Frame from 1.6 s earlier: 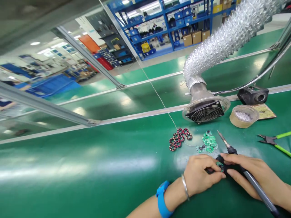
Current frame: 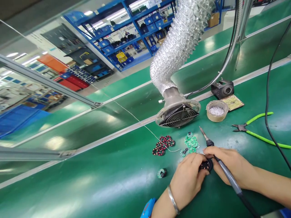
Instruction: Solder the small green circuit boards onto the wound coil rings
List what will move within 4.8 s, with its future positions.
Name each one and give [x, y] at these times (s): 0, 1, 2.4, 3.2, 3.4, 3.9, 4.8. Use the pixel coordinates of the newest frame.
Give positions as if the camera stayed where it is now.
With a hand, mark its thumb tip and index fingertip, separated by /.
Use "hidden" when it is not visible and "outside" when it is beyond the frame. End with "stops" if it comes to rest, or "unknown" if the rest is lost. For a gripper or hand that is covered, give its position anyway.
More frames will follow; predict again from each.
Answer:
soldering iron: [221, 164] [223, 167] [216, 179] [220, 170] [219, 169] [221, 171] [222, 177]
small green circuit board: hidden hidden [196, 166] [205, 166] [205, 166] [205, 167] [203, 162]
left hand: [205, 170]/[207, 165] [198, 165]/[204, 167] [200, 169]/[196, 150] [199, 168]/[202, 170] [199, 167]/[201, 169] [200, 167]/[202, 168] [197, 167]/[201, 170]
right hand: [216, 161]/[204, 157] [209, 172]/[204, 161] [207, 174]/[196, 174] [212, 168]/[202, 168] [212, 169]/[201, 166] [213, 168]/[202, 168] [214, 172]/[202, 170]

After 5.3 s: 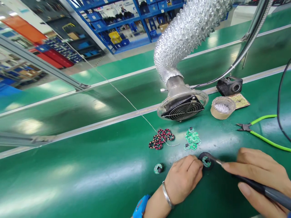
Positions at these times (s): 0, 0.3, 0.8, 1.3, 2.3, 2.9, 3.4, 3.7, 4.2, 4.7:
soldering iron: [252, 183] [252, 194] [252, 193] [222, 171] [223, 177] [246, 179] [245, 179] [246, 179] [247, 178] [249, 177]
left hand: [200, 167]/[203, 168] [201, 167]/[203, 167] [201, 167]/[203, 167] [200, 167]/[202, 167] [198, 168]/[200, 171] [199, 167]/[200, 171] [200, 168]/[201, 171] [199, 168]/[201, 171] [198, 168]/[200, 171] [195, 165]/[197, 165]
right hand: [238, 180]/[222, 168] [236, 189]/[224, 185] [239, 185]/[227, 184] [213, 162]/[202, 160] [215, 169]/[201, 168] [234, 177]/[225, 178] [233, 180]/[224, 180] [233, 177]/[224, 179] [234, 176]/[225, 177] [237, 178]/[227, 174]

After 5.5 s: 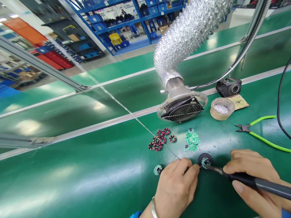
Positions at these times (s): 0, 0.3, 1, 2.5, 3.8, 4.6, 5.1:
soldering iron: [249, 180] [247, 180] [246, 179] [247, 179] [224, 171] [223, 175] [220, 172]
solder wire: [152, 134] [154, 129] [154, 129] [152, 124] stops
left hand: [195, 171]/[200, 170] [195, 172]/[199, 171] [193, 170]/[197, 169] [198, 167]/[201, 174] [204, 169]/[203, 173] [200, 169]/[200, 173] [202, 170]/[202, 173]
right hand: [238, 183]/[229, 181] [236, 183]/[226, 180] [235, 181]/[225, 179] [234, 180]/[224, 178] [211, 165]/[202, 163] [213, 170]/[201, 170] [208, 166]/[200, 165]

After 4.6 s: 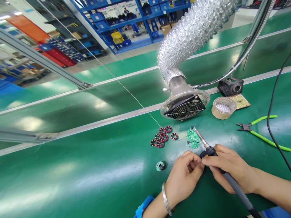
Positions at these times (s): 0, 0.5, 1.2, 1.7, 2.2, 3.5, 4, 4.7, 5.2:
soldering iron: [224, 171] [221, 168] [244, 168] [246, 178] [245, 178] [246, 177] [247, 176] [245, 173] [248, 171]
right hand: [214, 167]/[203, 166] [209, 162]/[201, 161] [229, 166]/[216, 150] [233, 173]/[225, 175] [234, 176]/[222, 176] [237, 179]/[224, 176] [238, 181]/[226, 177] [237, 176]/[225, 174] [240, 175]/[227, 168]

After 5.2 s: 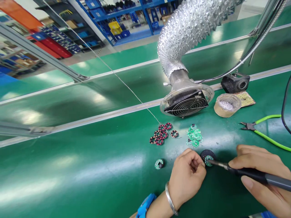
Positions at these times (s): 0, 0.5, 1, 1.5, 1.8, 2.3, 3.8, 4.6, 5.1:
soldering iron: [255, 174] [227, 170] [231, 168] [232, 165] [228, 168] [231, 165] [245, 138] [232, 157] [233, 157]
coil ring with green board attached: [160, 164] [160, 164] [160, 164] [160, 164] [160, 164] [160, 164] [130, 90] [94, 106] [94, 106]
wound coil ring: [209, 162] [208, 163] [212, 163] [210, 161] [208, 164] [207, 163] [131, 90] [99, 102] [99, 102]
left hand: [199, 168]/[202, 170] [199, 167]/[203, 170] [203, 166]/[205, 167] [206, 165]/[208, 164] [203, 165]/[209, 163] [212, 169]/[211, 166] [141, 91]/[136, 94] [171, 141]/[174, 122] [174, 143]/[179, 133]
right hand: [244, 178]/[231, 171] [214, 165]/[205, 159] [217, 164]/[209, 160] [217, 163]/[209, 158] [213, 165]/[206, 160] [218, 168]/[210, 159] [233, 133]/[227, 127] [225, 151]/[216, 149] [224, 149]/[216, 148]

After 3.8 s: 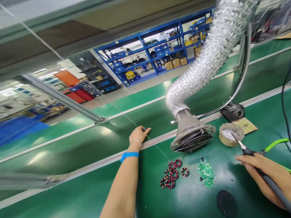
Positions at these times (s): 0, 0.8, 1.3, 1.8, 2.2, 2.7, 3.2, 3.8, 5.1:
soldering iron: [260, 170] [255, 197] [256, 197] [263, 208] [257, 204] [254, 198] outside [252, 206] outside
coil ring with green board attached: [144, 129] [124, 159] stops
wound coil ring: [145, 129] [129, 156] stops
wound coil ring: [185, 172] [185, 172] [186, 177] [230, 206] [230, 203] [232, 203] stops
left hand: [152, 127]/[147, 130] [184, 179]/[184, 155] [188, 181]/[191, 169] [229, 209]/[229, 195] [235, 209]/[230, 195] [234, 214]/[234, 210] [209, 197]/[213, 197] [217, 205]/[216, 217] [198, 184]/[202, 183]
right hand: [246, 165]/[238, 159] [244, 190]/[234, 188] [243, 187]/[233, 186] [244, 195]/[235, 196] [241, 193]/[232, 192] [238, 190]/[230, 187] [234, 211]/[226, 212] [241, 206]/[230, 198] outside

